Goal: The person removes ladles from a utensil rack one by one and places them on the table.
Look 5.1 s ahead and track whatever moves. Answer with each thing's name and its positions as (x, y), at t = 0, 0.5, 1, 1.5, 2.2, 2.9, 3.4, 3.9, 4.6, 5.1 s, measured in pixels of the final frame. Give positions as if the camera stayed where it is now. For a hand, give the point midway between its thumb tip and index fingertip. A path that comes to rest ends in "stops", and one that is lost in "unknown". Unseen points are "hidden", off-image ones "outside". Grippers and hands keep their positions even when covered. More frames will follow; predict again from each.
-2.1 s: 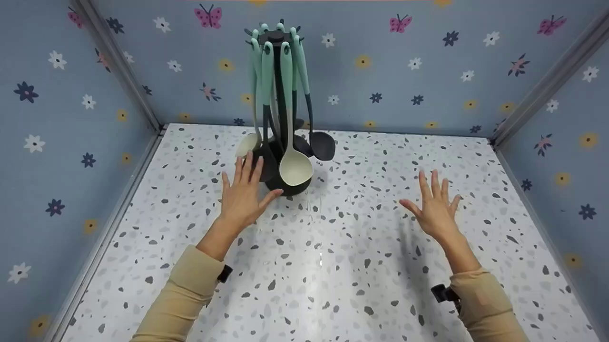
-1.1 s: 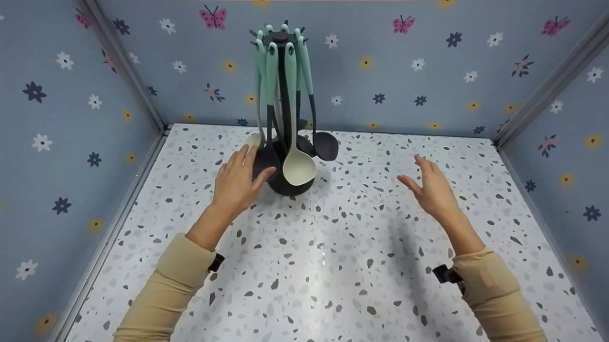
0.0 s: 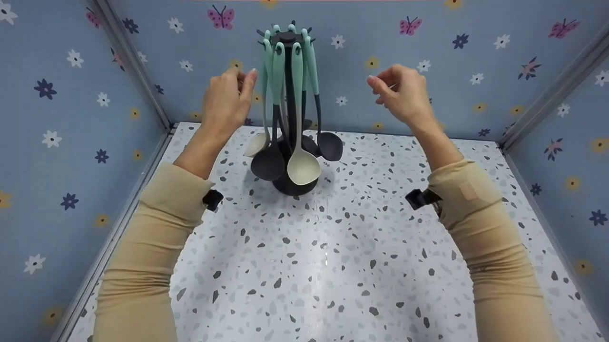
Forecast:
black utensil rack: (291, 114) (291, 114) (291, 114) (291, 114) (294, 115) (299, 114) (311, 117) (324, 124) (348, 133) (362, 139)
black ladle with mint handle: (275, 115) (275, 115) (275, 115) (275, 115) (278, 116) (284, 116) (296, 119) (309, 124) (333, 134) (346, 141)
cream ladle with mint handle: (264, 105) (264, 105) (264, 105) (263, 103) (266, 104) (271, 104) (283, 108) (296, 113) (320, 120) (334, 126)
cream ladle with mint handle: (299, 115) (299, 115) (299, 115) (299, 115) (302, 116) (308, 116) (320, 120) (333, 126) (358, 137) (374, 143)
left hand: (247, 74) (247, 46) (253, 42) (254, 40) (259, 40) (267, 42) (281, 45) (295, 51) (327, 60) (346, 67)
right hand: (364, 78) (334, 46) (311, 36) (307, 38) (313, 42) (323, 42) (339, 46) (354, 52) (386, 62) (406, 70)

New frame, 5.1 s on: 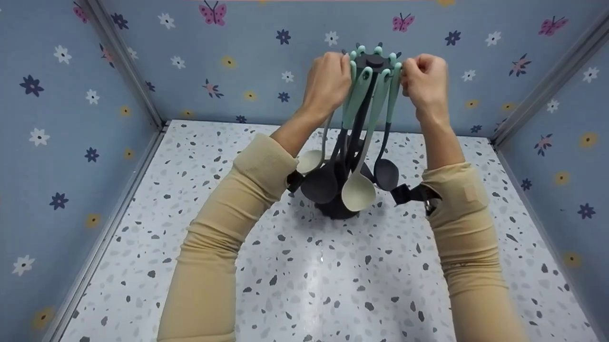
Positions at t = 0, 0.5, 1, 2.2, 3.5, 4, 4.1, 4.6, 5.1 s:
black ladle with mint handle: (341, 137) (344, 137) (345, 137) (345, 137) (342, 135) (341, 135) (340, 135) (315, 139) (288, 156)
left hand: (340, 62) (346, 64) (351, 67) (332, 127) (330, 150) (330, 150) (329, 150) (310, 155) (285, 168)
right hand: (400, 66) (403, 66) (406, 60) (387, 62) stops

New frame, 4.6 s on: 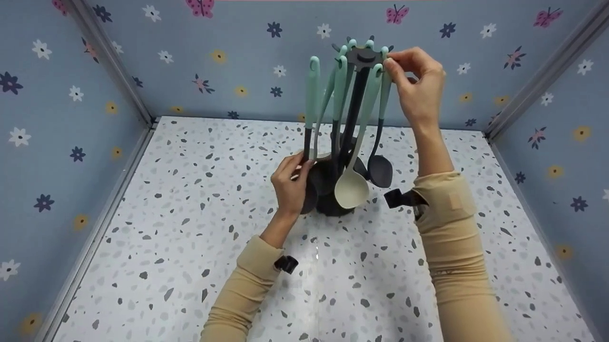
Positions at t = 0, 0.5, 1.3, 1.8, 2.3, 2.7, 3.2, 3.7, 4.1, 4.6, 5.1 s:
black ladle with mint handle: (307, 137) (280, 154) (282, 184) (282, 194) (281, 200) stops
left hand: (303, 153) (277, 166) (276, 191) (274, 199) (272, 203) (272, 201) (275, 201) (278, 177) (303, 162) (331, 142) (332, 135)

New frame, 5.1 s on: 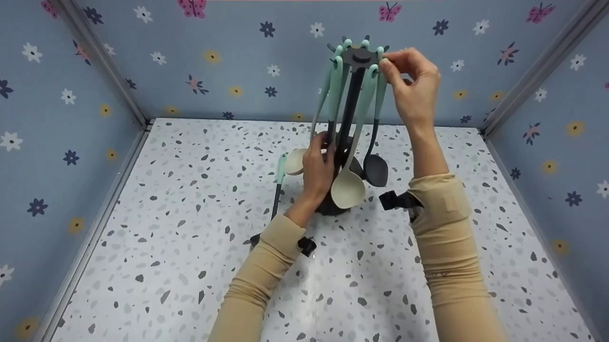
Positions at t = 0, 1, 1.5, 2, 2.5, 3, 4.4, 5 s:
black ladle with mint handle: (331, 127) (325, 125) (304, 124) (274, 139) (253, 164) (248, 181) (247, 198) (246, 199)
left hand: (326, 134) (320, 135) (301, 137) (269, 145) (248, 168) (240, 182) (240, 191) (241, 188)

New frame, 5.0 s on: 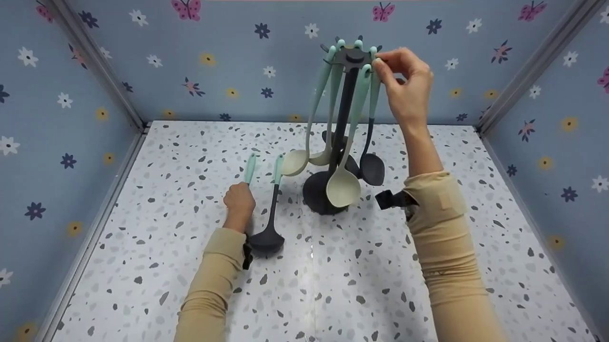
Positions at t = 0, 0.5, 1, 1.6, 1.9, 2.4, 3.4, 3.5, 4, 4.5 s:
cream ladle with mint handle: (311, 116) (311, 116) (311, 116) (311, 116) (311, 115) (309, 114) (244, 136) (237, 141) (218, 173) (209, 195)
left hand: (238, 189) (253, 161) (288, 132) (304, 124) (304, 125) (302, 124) (238, 139) (231, 144) (211, 173) (201, 194)

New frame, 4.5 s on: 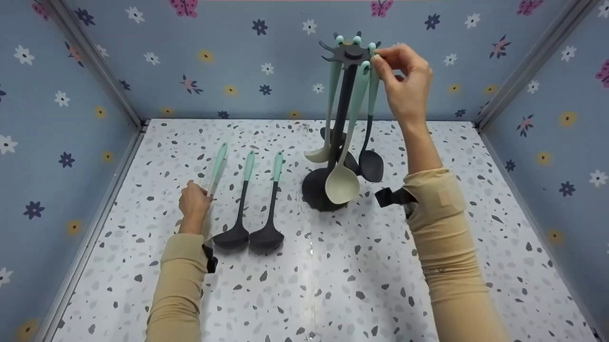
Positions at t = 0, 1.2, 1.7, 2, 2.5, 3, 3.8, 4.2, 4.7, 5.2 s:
cream ladle with mint handle: (208, 193) (208, 203) (205, 208) stops
cream ladle with mint handle: (350, 131) (350, 131) (350, 131) (350, 131) (350, 131) (350, 131) (350, 133) (350, 134) (348, 140) (310, 138)
left hand: (200, 192) (200, 200) (234, 172) (263, 164) (309, 162) (333, 152) (344, 144) (344, 145) (342, 148) (306, 149)

